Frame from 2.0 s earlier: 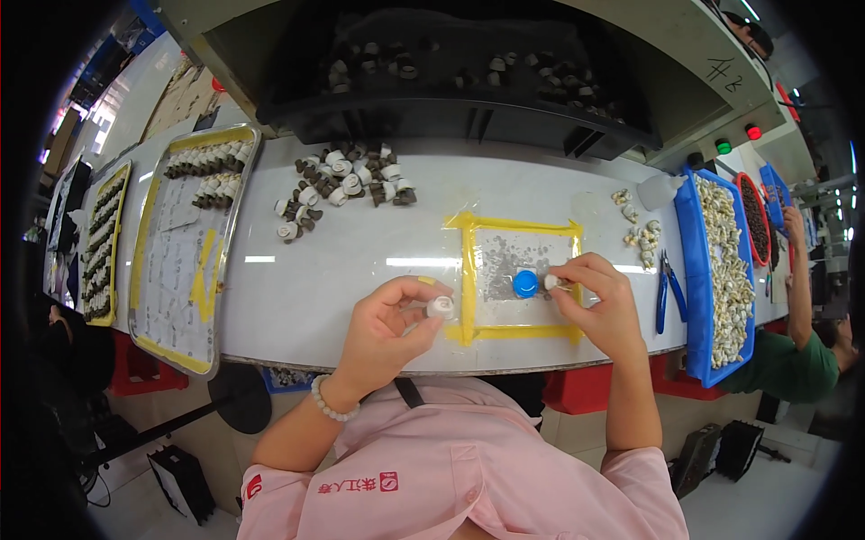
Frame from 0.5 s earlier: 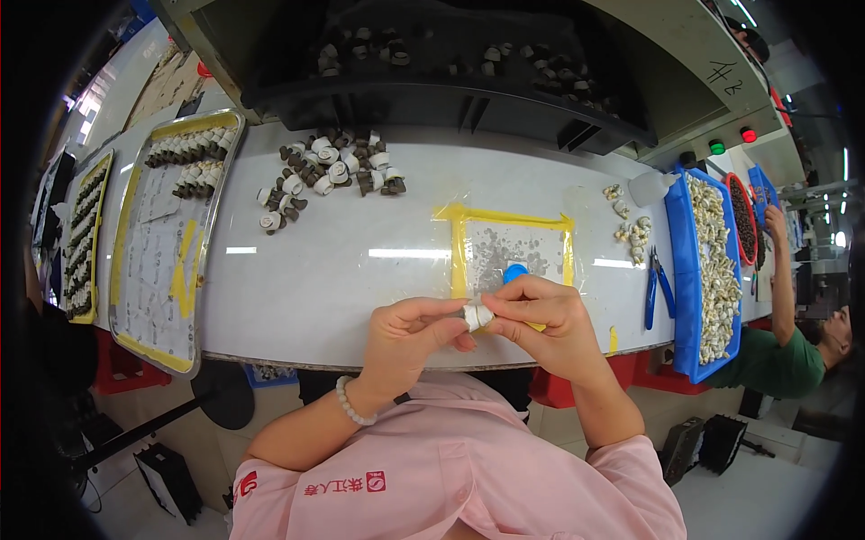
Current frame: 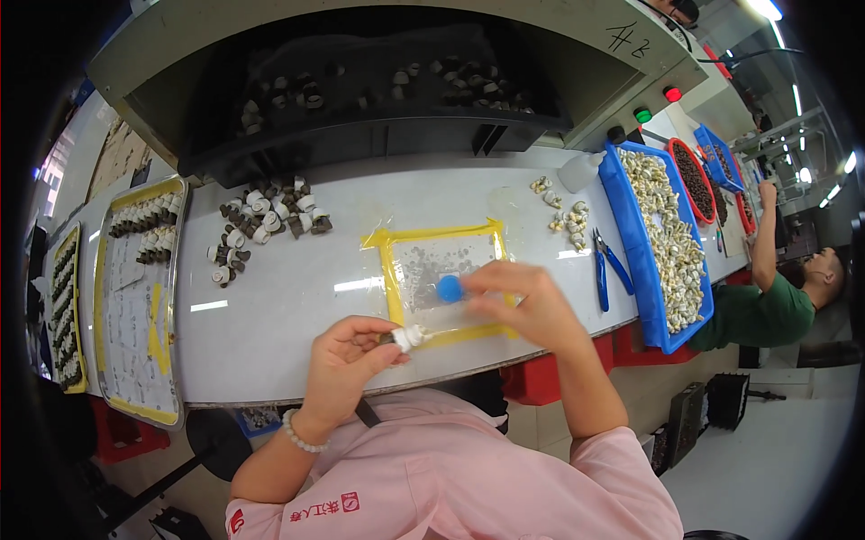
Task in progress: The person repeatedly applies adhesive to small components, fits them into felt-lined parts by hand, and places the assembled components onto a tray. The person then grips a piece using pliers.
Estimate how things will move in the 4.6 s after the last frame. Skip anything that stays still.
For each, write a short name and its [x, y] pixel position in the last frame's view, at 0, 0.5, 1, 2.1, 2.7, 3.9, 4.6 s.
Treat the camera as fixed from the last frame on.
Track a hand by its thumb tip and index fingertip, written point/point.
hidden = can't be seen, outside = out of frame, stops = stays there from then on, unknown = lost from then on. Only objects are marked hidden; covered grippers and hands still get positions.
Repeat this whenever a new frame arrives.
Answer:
white and dark brown figurine base: [397, 337] [129, 271] [139, 259] hidden hidden hidden hidden
small white and gold figurine top: [416, 333] [134, 258] [142, 242] hidden hidden hidden hidden
white and dark brown figurine base: [222, 275] [222, 275] [222, 275] [276, 309] [332, 327] [398, 347] [405, 351]
small white and gold figurine top: hidden [553, 218] [538, 243] [510, 271] [492, 284] [461, 288] [421, 345]
left hand: [388, 351]/[390, 327] [134, 279]/[125, 273] [141, 258]/[136, 250] [292, 321]/[283, 296] [351, 340]/[329, 319] [412, 367]/[405, 331] [418, 366]/[407, 336]
right hand: [479, 305]/[471, 283] [559, 231]/[558, 210] [544, 251]/[544, 233] [513, 284]/[512, 261] [498, 296]/[495, 274] [470, 298]/[460, 282] [433, 357]/[415, 332]

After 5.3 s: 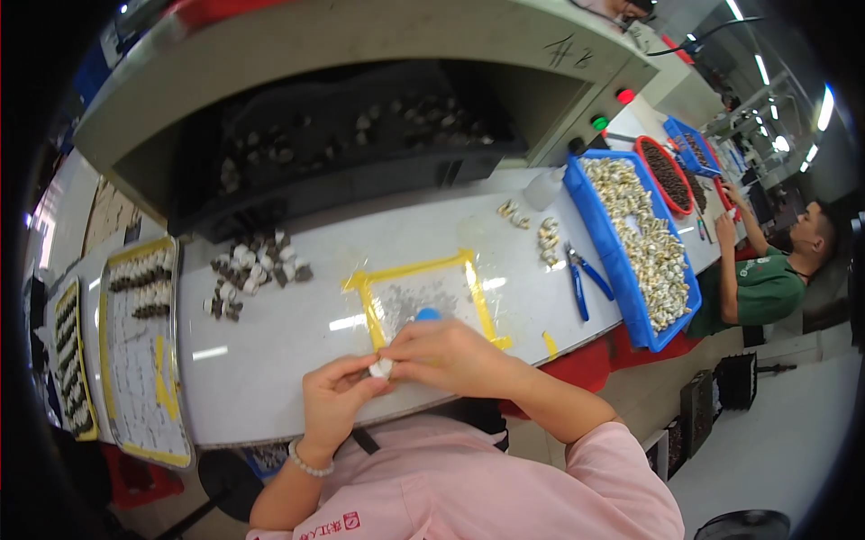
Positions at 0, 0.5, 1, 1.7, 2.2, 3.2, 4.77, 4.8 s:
white and dark brown figurine base: [377, 369] [171, 350] [126, 331] [131, 321] hidden hidden hidden hidden
small white and gold figurine top: [388, 366] [178, 333] [131, 319] [132, 308] hidden hidden hidden hidden
white and dark brown figurine base: hidden hidden hidden hidden [218, 306] [329, 340] [392, 363] [391, 363]
small white and gold figurine top: hidden hidden hidden hidden [541, 245] [461, 317] [406, 354] [404, 355]
left hand: [378, 382]/[375, 356] [178, 363]/[167, 342] [132, 332]/[124, 323] [131, 325]/[124, 307] [221, 319]/[208, 286] [319, 348]/[325, 323] [380, 375]/[381, 352] [380, 374]/[381, 353]
right hand: [400, 371]/[384, 351] outside outside [407, 419]/[357, 393] [524, 251]/[524, 229] [471, 324]/[462, 309] [417, 362]/[400, 344] [416, 364]/[398, 344]

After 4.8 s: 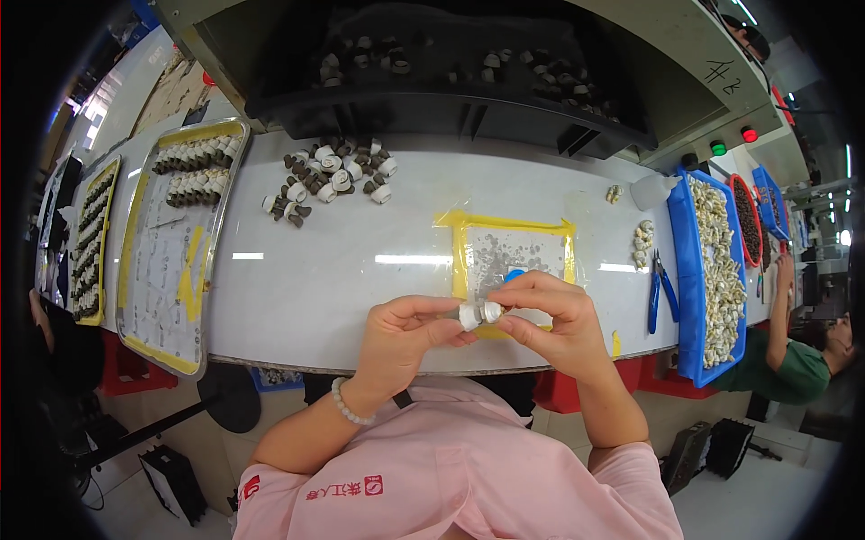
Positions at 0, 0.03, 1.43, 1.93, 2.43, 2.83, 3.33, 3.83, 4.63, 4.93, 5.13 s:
white and dark brown figurine base: [466, 316] [465, 316] [151, 205] [167, 197] hidden hidden hidden hidden hidden hidden hidden
small white and gold figurine top: [492, 312] [489, 312] [157, 193] [171, 184] hidden hidden hidden hidden hidden hidden hidden
white and dark brown figurine base: [295, 213] [295, 213] [295, 213] [295, 213] [310, 225] [343, 244] [415, 300] [455, 320] [462, 327] stops
small white and gold figurine top: hidden hidden [595, 229] [589, 256] [552, 279] [526, 284] [529, 279] [496, 310] [477, 327] [475, 322] [482, 319]
left hand: [450, 326]/[457, 301] [450, 325]/[457, 302] [158, 208]/[151, 200] [179, 197]/[170, 183] [324, 233]/[310, 216] [344, 259]/[338, 229] [418, 319]/[417, 283] [454, 342]/[454, 309] [460, 346]/[456, 314] [463, 341]/[462, 311] [464, 336]/[466, 307]
right hand: [500, 324]/[489, 299] [498, 326]/[488, 299] [599, 242]/[596, 222] [593, 267]/[593, 249] [558, 290]/[559, 269] [535, 295]/[527, 277] [534, 292]/[527, 273] [504, 325]/[494, 297] [486, 339]/[476, 312] [483, 335]/[472, 311] [488, 325]/[476, 307]

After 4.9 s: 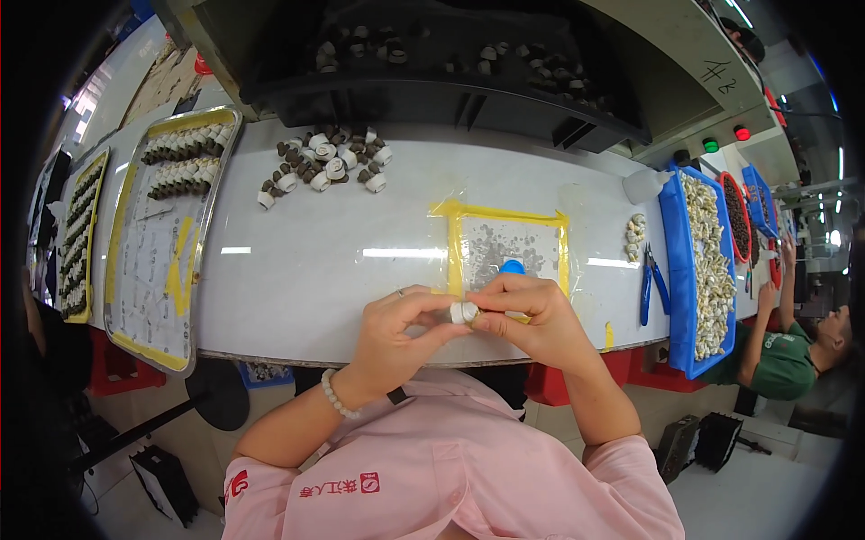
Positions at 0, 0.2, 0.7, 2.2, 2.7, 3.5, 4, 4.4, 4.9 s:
white and dark brown figurine base: [454, 313] [457, 311] [447, 303] [135, 206] [160, 187] hidden hidden hidden hidden
small white and gold figurine top: [470, 312] [477, 309] [468, 300] [135, 194] [159, 174] hidden hidden hidden hidden
white and dark brown figurine base: [266, 196] [266, 196] [266, 196] [266, 196] [266, 196] [292, 215] [368, 267] [401, 279] [423, 301]
small white and gold figurine top: hidden hidden hidden [590, 253] [582, 264] [578, 275] [556, 271] [564, 271] [574, 270]
left hand: [458, 332]/[457, 301] [460, 326]/[461, 297] [444, 306]/[456, 291] [141, 209]/[129, 196] [161, 204]/[156, 178] [293, 226]/[290, 203] [368, 288]/[367, 256] [401, 301]/[398, 270] [423, 316]/[423, 281]
right hand: [479, 326]/[467, 301] [483, 316]/[471, 297] [477, 316]/[462, 283] [594, 262]/[595, 241] [586, 271]/[587, 253] [579, 281]/[580, 260] [558, 283]/[561, 261] [562, 281]/[563, 262] [628, 281]/[651, 257]

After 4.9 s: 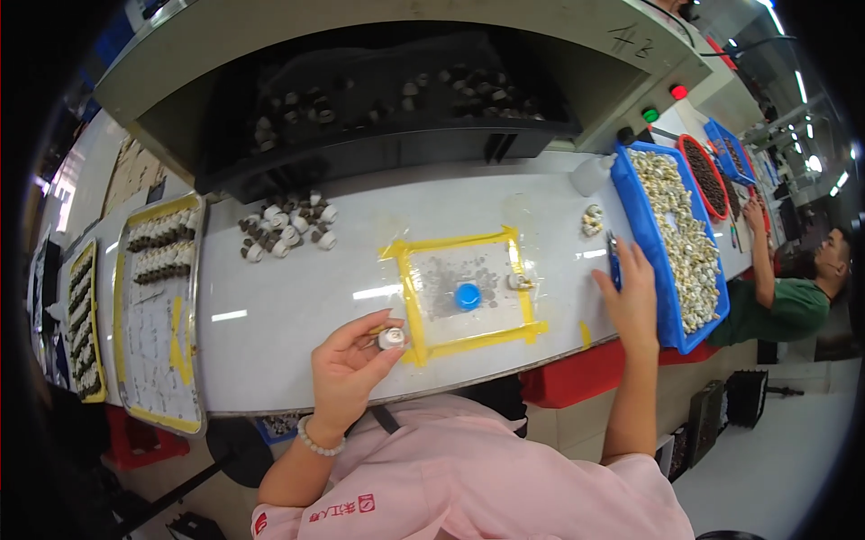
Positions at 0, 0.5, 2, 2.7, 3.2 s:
white and dark brown figurine base: [391, 339] [399, 342] [379, 349] stops
blue-handled pliers: [615, 262] [628, 272] [423, 351] [420, 352] [429, 345]
left hand: [395, 352]/[388, 320] [407, 362]/[388, 334] [395, 356]/[370, 339] stops
right hand: [599, 274]/[618, 244] [612, 290]/[618, 267] [472, 350]/[441, 306] [468, 359]/[444, 316] [482, 353]/[452, 303]

